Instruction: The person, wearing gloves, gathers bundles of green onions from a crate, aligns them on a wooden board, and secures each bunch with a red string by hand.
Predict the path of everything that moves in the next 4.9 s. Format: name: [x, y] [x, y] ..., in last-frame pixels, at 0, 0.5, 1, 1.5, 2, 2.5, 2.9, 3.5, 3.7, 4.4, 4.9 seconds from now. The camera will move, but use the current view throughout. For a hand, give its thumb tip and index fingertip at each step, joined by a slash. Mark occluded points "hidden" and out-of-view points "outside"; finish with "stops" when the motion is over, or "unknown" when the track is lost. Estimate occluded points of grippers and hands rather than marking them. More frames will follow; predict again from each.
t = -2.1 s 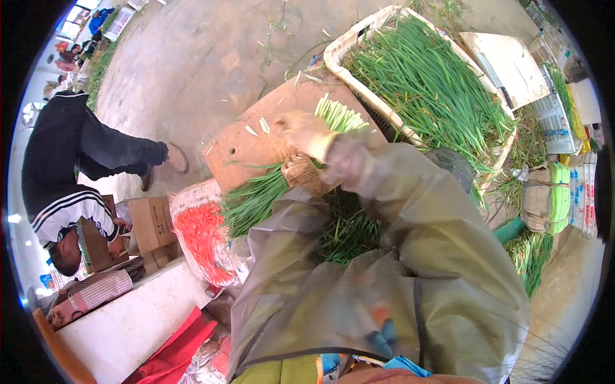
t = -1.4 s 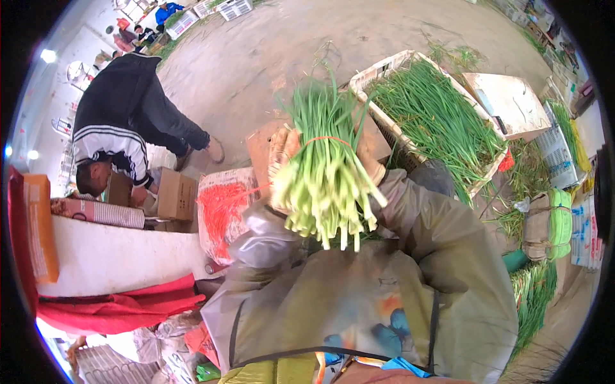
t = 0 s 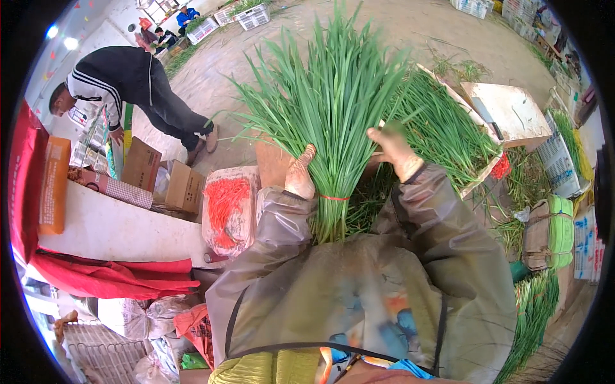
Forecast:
large green onion bundle tied with red string: [333, 134] [342, 144] [337, 154] [332, 156] [330, 151] [329, 153] [325, 155] [320, 150] [320, 149] [325, 150] [358, 149]
left hand: [311, 147]/[315, 138] [308, 153]/[318, 141] [304, 164]/[315, 153] [302, 166]/[314, 159] [304, 166]/[314, 159] [309, 167]/[316, 158] [308, 167]/[315, 158] [325, 169]/[321, 154] [329, 171]/[322, 153] [327, 173]/[320, 156] [309, 184]/[319, 169]
right hand: [370, 130]/[368, 127] [351, 166]/[352, 159] [354, 157]/[349, 153] [362, 138]/[362, 122] [352, 149]/[354, 145] [340, 198]/[341, 198] [387, 229]/[386, 224] [311, 145]/[308, 141] [297, 137]/[298, 125] [362, 195]/[358, 193] [354, 155]/[336, 154]

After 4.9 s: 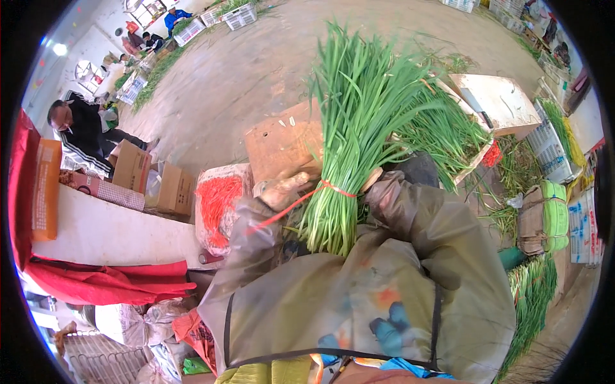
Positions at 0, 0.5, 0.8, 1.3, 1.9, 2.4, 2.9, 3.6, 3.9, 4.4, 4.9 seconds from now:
large green onion bundle tied with red string: [351, 139] [325, 135] [300, 122] [307, 127] [309, 138] [310, 139] [339, 137] [314, 140] [316, 139] [317, 135] [319, 133]
left hand: [304, 175]/[313, 161] [296, 146]/[315, 140] [280, 147]/[287, 136] [302, 158]/[297, 139] [300, 170]/[309, 162] [301, 166]/[314, 161] [313, 155]/[324, 151] [293, 154]/[305, 147] [296, 155]/[306, 145] [291, 162]/[308, 158] [294, 161]/[313, 157]
right hand: [347, 145]/[329, 145] [372, 177]/[372, 179] [382, 108]/[374, 92] [330, 97]/[328, 84] [342, 119]/[333, 124] [421, 106]/[413, 102] [338, 110]/[335, 110] [434, 98]/[433, 92] [378, 80]/[373, 77] [375, 47]/[372, 53] [316, 69]/[325, 62]

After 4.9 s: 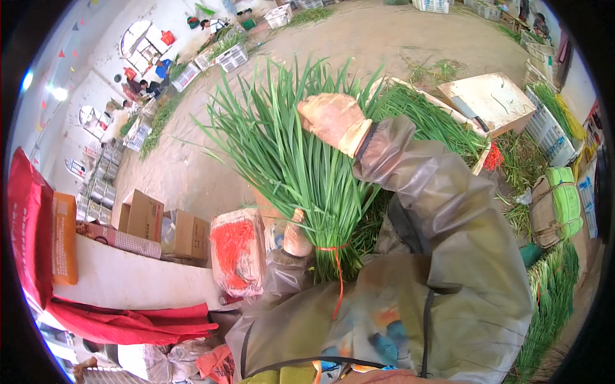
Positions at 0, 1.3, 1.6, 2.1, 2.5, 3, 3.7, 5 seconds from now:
large green onion bundle tied with red string: [315, 178] [317, 196] [320, 197] [308, 181] [282, 204] outside [306, 362] hidden
left hand: [295, 208]/[313, 201] [300, 216]/[309, 202] [295, 212]/[309, 200] [293, 189]/[300, 180] [263, 264]/[266, 249] outside [245, 355]/[241, 353] [342, 282]/[348, 272]
right hand: [301, 120]/[308, 111] [337, 216]/[336, 200] [340, 212]/[339, 198] [339, 215]/[338, 205] [274, 211]/[276, 237] [255, 202]/[253, 198] [338, 239]/[330, 226] [405, 166]/[403, 162]

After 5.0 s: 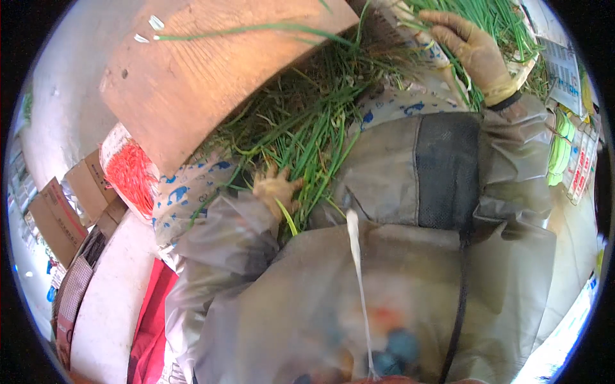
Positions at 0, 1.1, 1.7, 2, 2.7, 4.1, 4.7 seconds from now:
small loose bunch of green onions: hidden outside outside hidden [385, 275] [229, 288] [230, 311]
left hand: [298, 206]/[300, 179] [260, 155]/[267, 133] [302, 190]/[307, 163] [306, 195]/[308, 163] [346, 321]/[364, 282] [238, 331]/[225, 267] [233, 313]/[231, 260]
right hand: [437, 32]/[426, 18] [489, 61]/[496, 46] [498, 38]/[499, 36] [550, 56]/[550, 50] unknown

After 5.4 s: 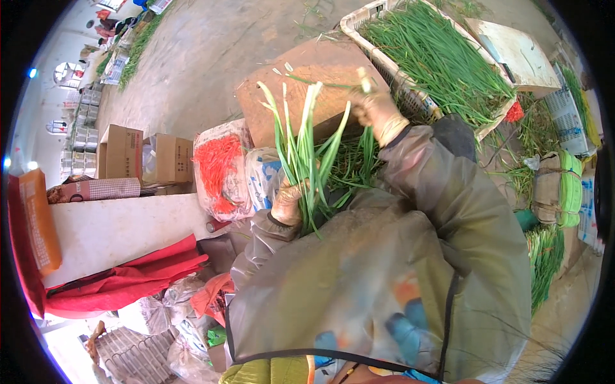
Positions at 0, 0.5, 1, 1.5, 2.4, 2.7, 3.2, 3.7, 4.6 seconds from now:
small loose bunch of green onions: [309, 158] [312, 163] [313, 160] [346, 159] [336, 154] [337, 149] [355, 152] [350, 145] [335, 151]
left hand: [308, 184]/[313, 167] [306, 178]/[319, 162] [301, 183]/[310, 180] [294, 188]/[298, 172] [307, 172]/[314, 152] [306, 173]/[310, 154] [300, 167]/[304, 164] [301, 171]/[303, 162] [315, 177]/[332, 162]
right hand: [348, 93]/[349, 95] [343, 94]/[342, 89] [337, 117]/[333, 113] [410, 69]/[404, 67] [333, 115]/[327, 104] [317, 129]/[323, 128] [345, 115]/[338, 111] [331, 111]/[326, 106] [309, 125]/[310, 119]

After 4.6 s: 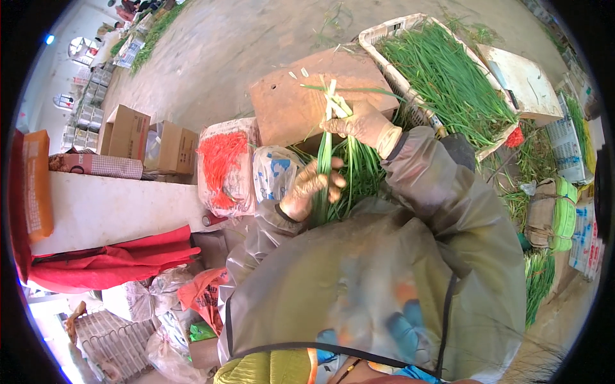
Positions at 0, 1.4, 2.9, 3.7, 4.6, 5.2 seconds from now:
small loose bunch of green onions: [346, 154] [377, 106] [277, 96] [297, 104] [338, 82] [339, 122]
left hand: [325, 175]/[341, 165] [312, 107]/[300, 72] [214, 56]/[225, 50] [276, 91]/[286, 85] [246, 166]/[244, 164] [226, 157]/[226, 158]
right hand: [324, 126]/[324, 121] [341, 60]/[340, 61] [386, 46]/[382, 46] [310, 137]/[302, 87] [347, 95]/[344, 84] [341, 134]/[343, 122]

